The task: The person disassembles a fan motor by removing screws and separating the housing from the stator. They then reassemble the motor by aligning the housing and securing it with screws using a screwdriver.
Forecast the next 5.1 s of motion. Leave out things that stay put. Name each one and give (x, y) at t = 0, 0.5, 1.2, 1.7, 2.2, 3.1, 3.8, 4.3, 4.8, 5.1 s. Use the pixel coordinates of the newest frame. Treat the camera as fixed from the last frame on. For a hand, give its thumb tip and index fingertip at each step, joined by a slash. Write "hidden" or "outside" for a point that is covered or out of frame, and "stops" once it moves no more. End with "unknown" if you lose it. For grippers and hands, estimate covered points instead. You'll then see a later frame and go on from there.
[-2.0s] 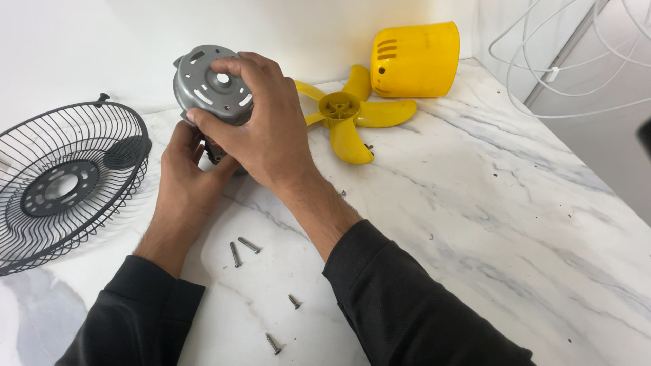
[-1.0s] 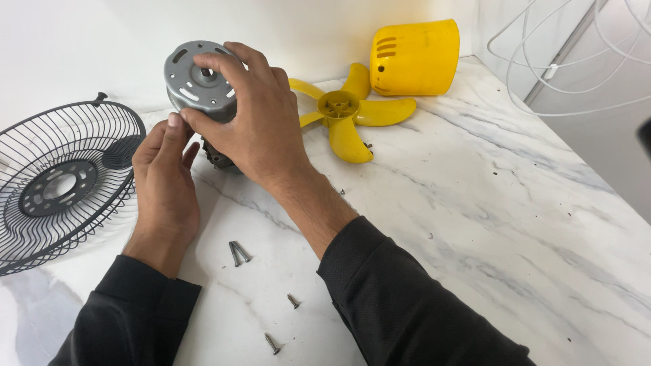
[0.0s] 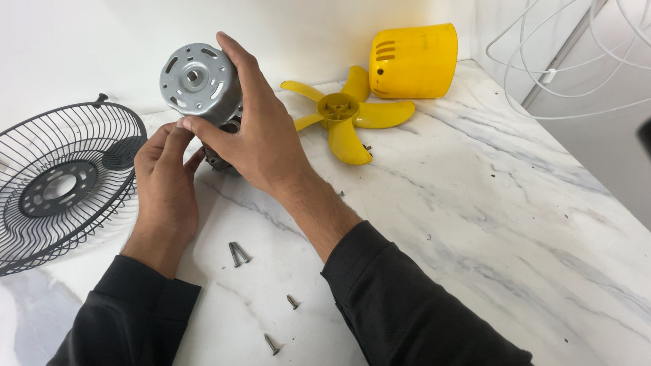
silver motor housing cover: (199, 82) (201, 84) (214, 102) (222, 113) (226, 123) (220, 125) stops
left hand: (183, 123)/(202, 129) (169, 119)/(167, 92) (171, 124)/(178, 94) (179, 131)/(186, 101) (198, 137)/(166, 108) (231, 160)/(184, 110) (230, 159)/(187, 112) (226, 158)/(189, 110) (227, 163)/(190, 108) (229, 167)/(191, 109)
right hand: (181, 127)/(223, 38) (180, 126)/(221, 51) (193, 135)/(228, 76) (215, 133)/(252, 72) (228, 136)/(260, 74) (238, 142)/(259, 86) (273, 128)/(264, 101) (264, 126)/(264, 109) (254, 137)/(257, 113) (253, 140)/(257, 114)

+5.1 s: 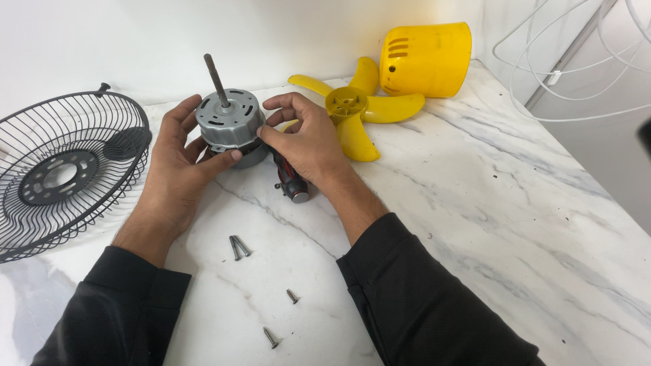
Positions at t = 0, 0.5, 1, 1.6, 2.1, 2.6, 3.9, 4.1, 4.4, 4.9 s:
long steel screw: (234, 248) (234, 248) (234, 248) (234, 248) (234, 248) (234, 248) hidden hidden hidden (284, 110)
left hand: (237, 161)/(201, 102) (241, 161)/(201, 102) (242, 154)/(198, 103) (232, 149)/(192, 101) (225, 140)/(179, 100) (203, 134)/(184, 112) (198, 133)/(194, 117) (187, 125)/(193, 115) (208, 136)/(189, 110) (247, 161)/(189, 105)
right hand: (262, 135)/(266, 109) (262, 136)/(265, 110) (261, 135)/(266, 111) (274, 125)/(269, 107) (303, 98)/(301, 88) (206, 186)/(212, 173) (247, 197)/(235, 187) (247, 200)/(234, 188) (234, 131)/(231, 121) (285, 103)/(293, 96)

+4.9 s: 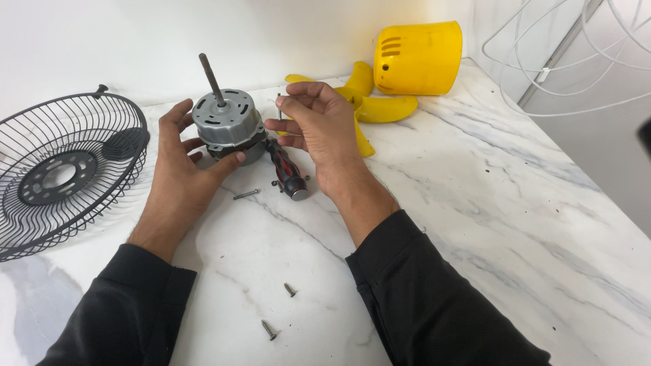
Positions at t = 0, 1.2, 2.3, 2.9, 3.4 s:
long steel screw: (280, 108) (272, 127) (283, 124) (283, 125) (288, 122)
left hand: (244, 159)/(186, 104) (211, 155)/(186, 105) (226, 154)/(175, 102) (205, 147)/(178, 108) (195, 145)/(165, 105)
right hand: (281, 101)/(289, 94) (273, 126)/(277, 97) (275, 114)/(285, 99) (276, 116)/(285, 101) (284, 111)/(293, 96)

